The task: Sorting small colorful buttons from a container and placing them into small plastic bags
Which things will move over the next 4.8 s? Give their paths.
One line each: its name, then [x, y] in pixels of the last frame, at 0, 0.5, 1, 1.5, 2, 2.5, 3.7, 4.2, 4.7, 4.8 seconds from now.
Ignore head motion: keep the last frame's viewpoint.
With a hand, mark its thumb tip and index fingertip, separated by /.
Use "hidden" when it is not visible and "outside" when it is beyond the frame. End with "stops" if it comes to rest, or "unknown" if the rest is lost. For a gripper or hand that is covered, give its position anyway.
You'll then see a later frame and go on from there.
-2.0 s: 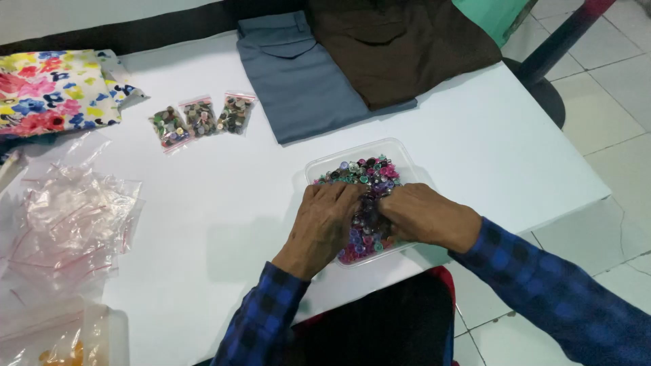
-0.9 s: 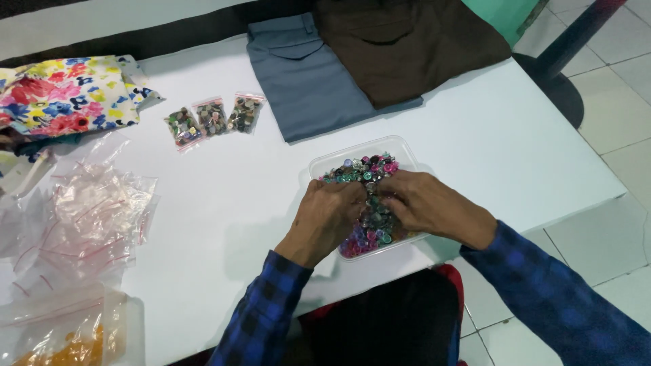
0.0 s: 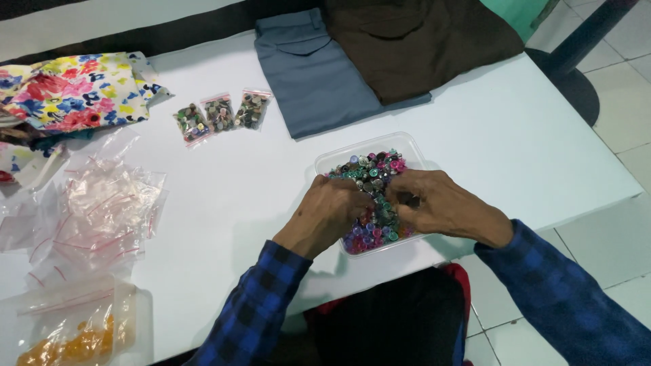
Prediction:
left hand: [360, 211]/[367, 214] [363, 211]/[370, 218] [370, 208]/[372, 204] [238, 250]/[234, 244] [234, 247]/[233, 237] [233, 249]/[228, 234] [352, 227]/[359, 219] [354, 205]/[359, 202] [363, 200]/[368, 193] [364, 199]/[370, 194]
right hand: [397, 207]/[377, 191] [398, 209]/[385, 193] [379, 211]/[369, 195] [242, 255]/[239, 248] [238, 247]/[235, 238] [234, 248]/[236, 237] [386, 187]/[374, 177] [384, 200]/[381, 195] [376, 195]/[380, 208] [389, 195]/[381, 200]

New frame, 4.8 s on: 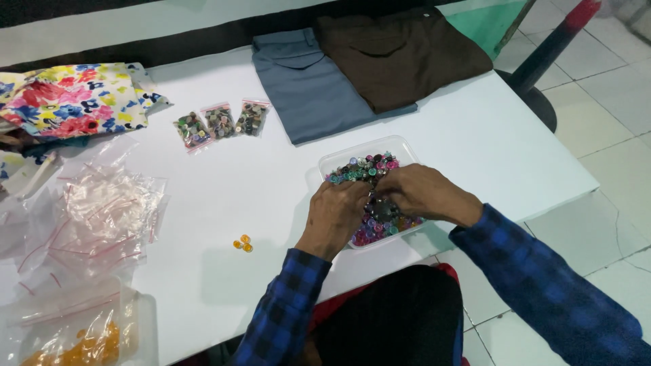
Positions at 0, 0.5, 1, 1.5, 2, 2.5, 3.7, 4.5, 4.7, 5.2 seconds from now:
small bunch of orange buttons: hidden hidden hidden hidden hidden hidden hidden hidden [369, 189] [329, 215]
right hand: [388, 193]/[380, 198] [383, 191]/[379, 189] [375, 188]/[374, 183] [393, 189]/[386, 189] [397, 188]/[378, 191] [412, 210]/[412, 204] [391, 185]/[379, 172] [401, 204]/[391, 207] [393, 214]/[393, 213] [385, 192]/[376, 188]

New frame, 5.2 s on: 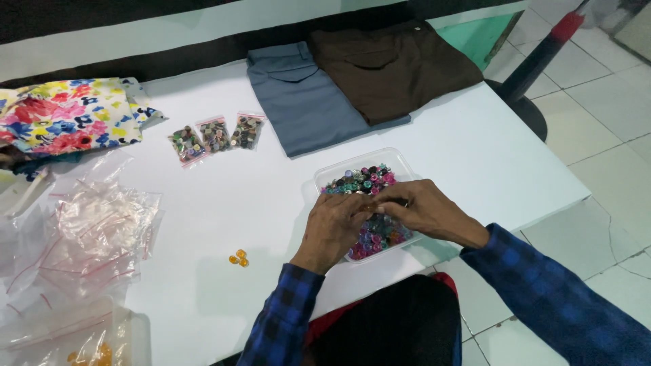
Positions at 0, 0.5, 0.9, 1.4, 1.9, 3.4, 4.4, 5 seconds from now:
small bunch of orange buttons: [324, 229] [282, 256] [247, 279] [235, 275] [238, 273] [234, 271] hidden hidden
left hand: [370, 213]/[374, 204] [348, 235]/[352, 232] [248, 280]/[247, 277] [235, 283]/[231, 275] [237, 281]/[227, 258] [234, 277]/[229, 261] [238, 277]/[234, 260] [235, 285]/[222, 259]
right hand: [379, 205]/[370, 202] [360, 229]/[353, 217] [254, 279]/[249, 276] [242, 282]/[237, 268] [244, 280]/[232, 251] [246, 269]/[243, 252] [248, 273]/[244, 256] [248, 274]/[245, 255]

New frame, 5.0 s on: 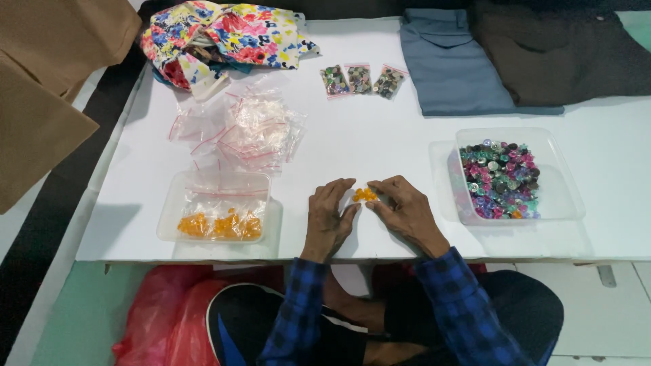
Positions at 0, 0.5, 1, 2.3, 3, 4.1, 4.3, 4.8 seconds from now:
left hand: [358, 205]/[355, 180] [359, 205]/[356, 183] [360, 205]/[358, 184] [483, 200]/[503, 192] [501, 198]/[511, 190] [495, 186]/[502, 184] stops
right hand: [370, 201]/[370, 185] [371, 202]/[369, 187] [372, 202]/[370, 186] [544, 198]/[511, 197] [546, 185]/[522, 183] [515, 185]/[495, 177] [529, 163]/[512, 157] [534, 166]/[523, 161]

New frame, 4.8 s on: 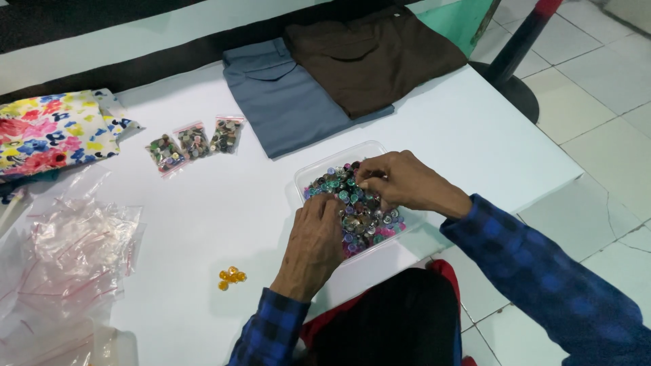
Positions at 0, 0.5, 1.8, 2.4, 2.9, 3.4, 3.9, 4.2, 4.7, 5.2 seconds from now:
orange button: hidden hidden [304, 214] [209, 300] [220, 296] hidden hidden hidden hidden hidden
orange button: [363, 185] hidden [348, 196] [238, 291] [233, 287] hidden hidden hidden hidden hidden
left hand: [334, 219]/[346, 211] [331, 210]/[342, 209] [307, 217]/[307, 211] [214, 304]/[205, 300] [222, 301]/[213, 293] [220, 299]/[206, 280] [223, 296]/[212, 279] [192, 305]/[184, 290] [171, 297]/[151, 288] [181, 294]/[189, 292]
right hand: [362, 187]/[355, 184] [371, 213]/[363, 202] [353, 194]/[343, 188] [249, 290]/[242, 291] [239, 287]/[236, 285] [234, 295]/[234, 258] [231, 294]/[225, 266] [228, 287]/[226, 258] [94, 295]/[78, 277] [108, 273]/[101, 269]

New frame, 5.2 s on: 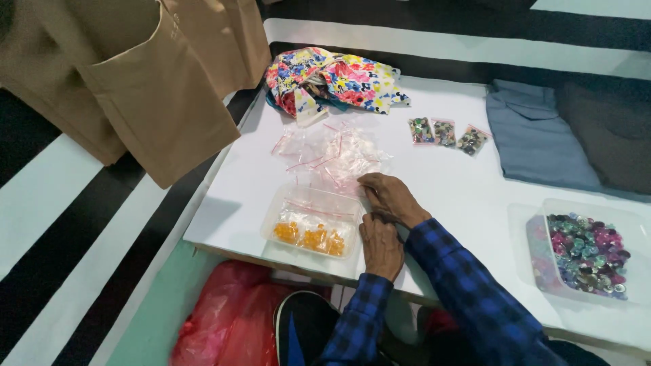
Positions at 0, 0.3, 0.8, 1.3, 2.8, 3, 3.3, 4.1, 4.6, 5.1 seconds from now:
small clear zip bag: hidden [359, 181] [361, 169] [391, 155] [466, 218] [468, 219] [463, 222] [461, 223] [467, 230] [449, 236]
left hand: [393, 231]/[394, 234] [393, 235]/[394, 223] [392, 232]/[390, 213] [401, 223]/[391, 204] [468, 230]/[467, 218] [459, 224]/[462, 218] [451, 217]/[454, 210] [446, 221]/[453, 211] [455, 243]/[462, 235] [439, 239]/[438, 237]
right hand: [365, 188]/[358, 182] [370, 185]/[363, 179] [363, 171]/[367, 161] [389, 156]/[396, 156] [482, 227]/[489, 213] [480, 228]/[484, 218] [483, 232]/[468, 226] [479, 234]/[465, 235] [481, 239]/[471, 237] [460, 244]/[454, 238]

